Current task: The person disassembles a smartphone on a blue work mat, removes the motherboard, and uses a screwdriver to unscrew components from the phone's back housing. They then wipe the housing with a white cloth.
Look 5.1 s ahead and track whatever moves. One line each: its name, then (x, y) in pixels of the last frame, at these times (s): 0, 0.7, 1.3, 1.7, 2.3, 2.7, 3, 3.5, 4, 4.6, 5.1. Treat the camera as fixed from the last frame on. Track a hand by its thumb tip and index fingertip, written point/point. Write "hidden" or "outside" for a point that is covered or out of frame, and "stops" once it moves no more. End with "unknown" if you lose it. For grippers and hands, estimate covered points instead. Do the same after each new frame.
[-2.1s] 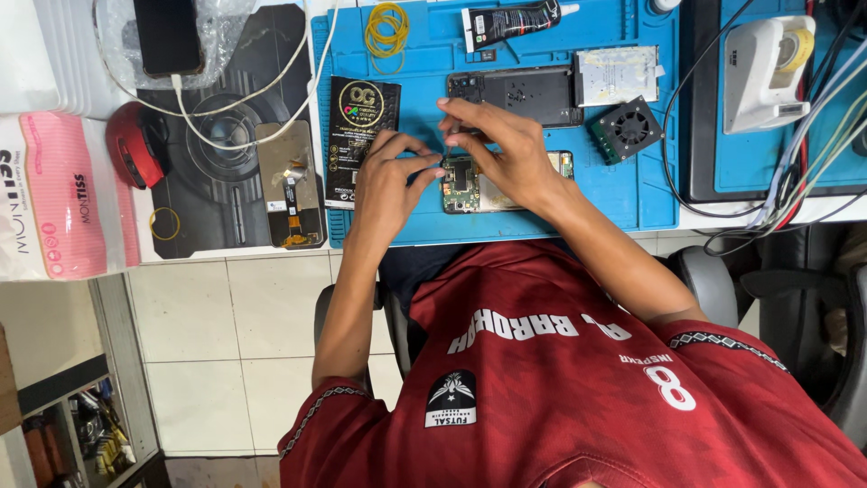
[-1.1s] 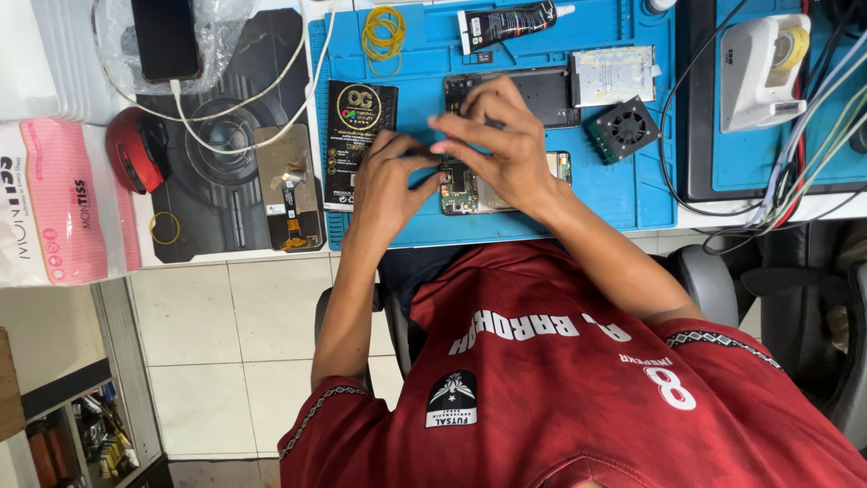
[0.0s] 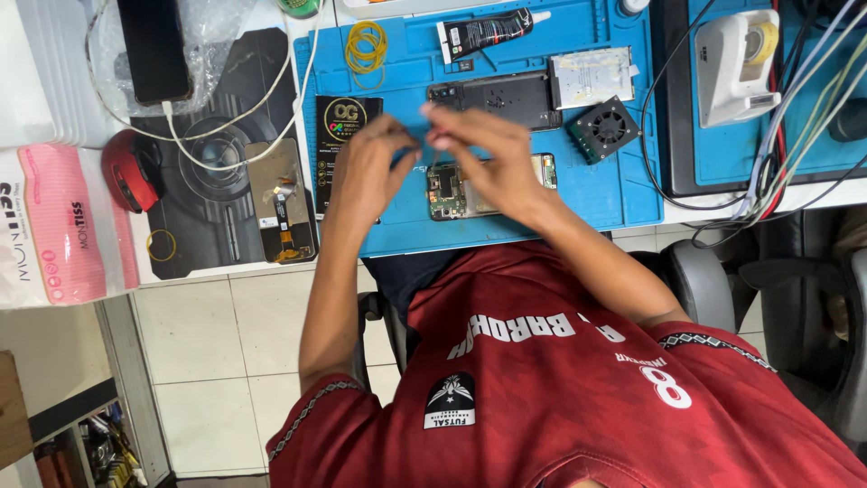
precision screwdriver with red cap: (435, 137) (596, 57) (586, 64) (569, 70) (592, 81) (580, 87) (540, 76) (482, 123) (434, 176) (428, 181) (425, 196)
left hand: (419, 155)/(419, 143) (479, 109)/(484, 97) (486, 104)/(484, 100) (482, 90)/(481, 85) (502, 107)/(493, 89) (502, 116)/(492, 98) (485, 127)/(474, 109) (432, 146)/(433, 129) (426, 204)/(427, 170) (431, 206)/(431, 166) (433, 207)/(436, 164)
right hand: (445, 135)/(432, 102) (616, 45)/(646, 7) (602, 50)/(628, 13) (583, 57)/(609, 20) (616, 75)/(662, 26) (599, 73)/(641, 25) (537, 81)/(583, 17) (480, 128)/(493, 69) (438, 189)/(416, 148) (433, 195)/(410, 158) (438, 206)/(411, 183)

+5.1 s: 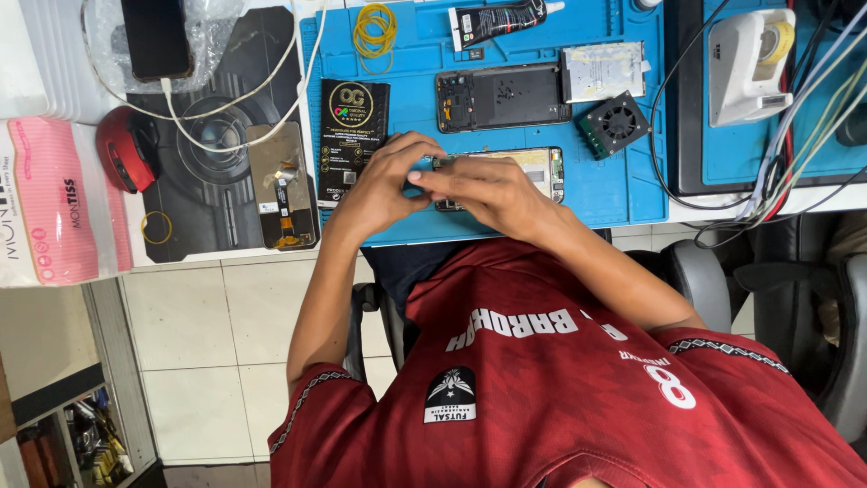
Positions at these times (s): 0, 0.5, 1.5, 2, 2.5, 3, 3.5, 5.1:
precision screwdriver with red cap: (429, 190) (426, 191) (436, 200) (586, 90) (635, 124) (609, 192) (614, 188) (618, 190)
left hand: (436, 201)/(441, 158) (427, 195)/(437, 156) (447, 128)/(455, 88) (452, 145)/(458, 60) (452, 148)/(463, 60) (484, 58)/outside (484, 46)/(494, 6) (519, 140)/(529, 120)
right hand: (442, 200)/(415, 175) (427, 206)/(410, 178) (429, 207)/(415, 186) (597, 71)/(639, 21) (620, 127)/(628, 89) (585, 176)/(597, 164) (590, 180)/(598, 165) unknown

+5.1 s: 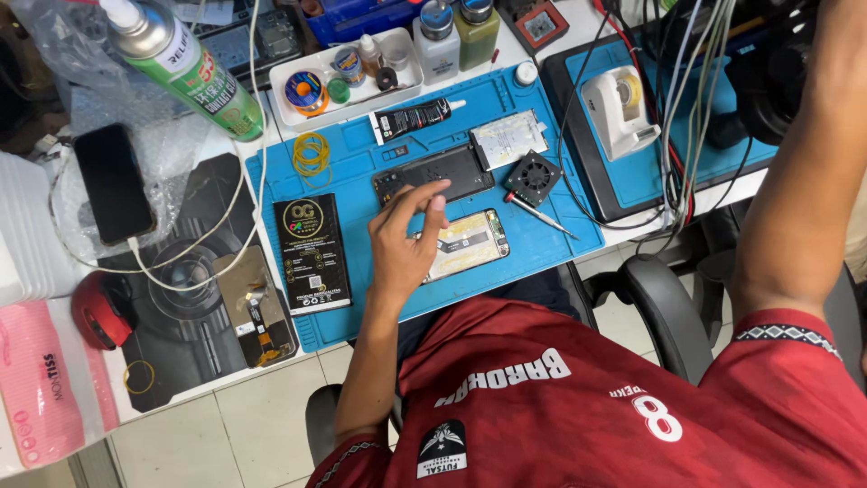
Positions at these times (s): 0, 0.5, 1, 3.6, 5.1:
white tape roll: hidden (511, 198) (503, 193) (376, 196) (445, 192)
left hand: (442, 198)/(445, 180) (509, 220)/(512, 173) (490, 204)/(497, 184) (383, 200)/(360, 164) (452, 214)/(407, 134)

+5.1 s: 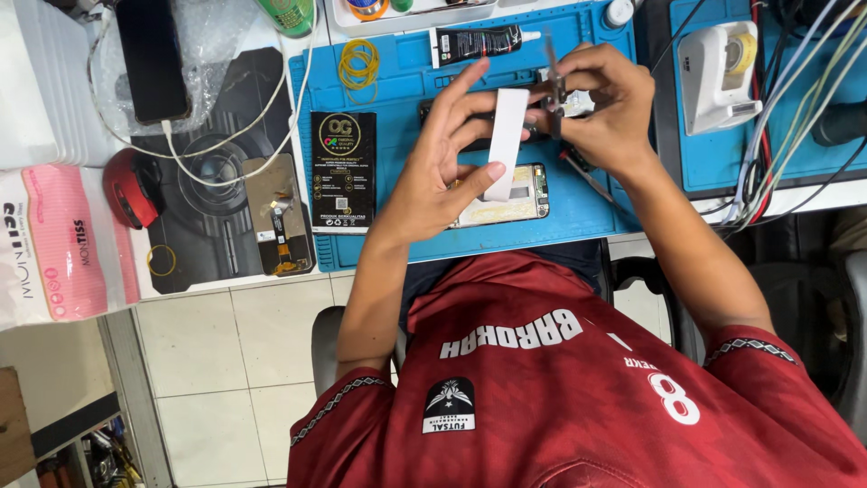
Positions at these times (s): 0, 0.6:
black scissors: (555, 92) (594, 75)
left hand: (508, 169)/(481, 65) (524, 175)/(510, 106)

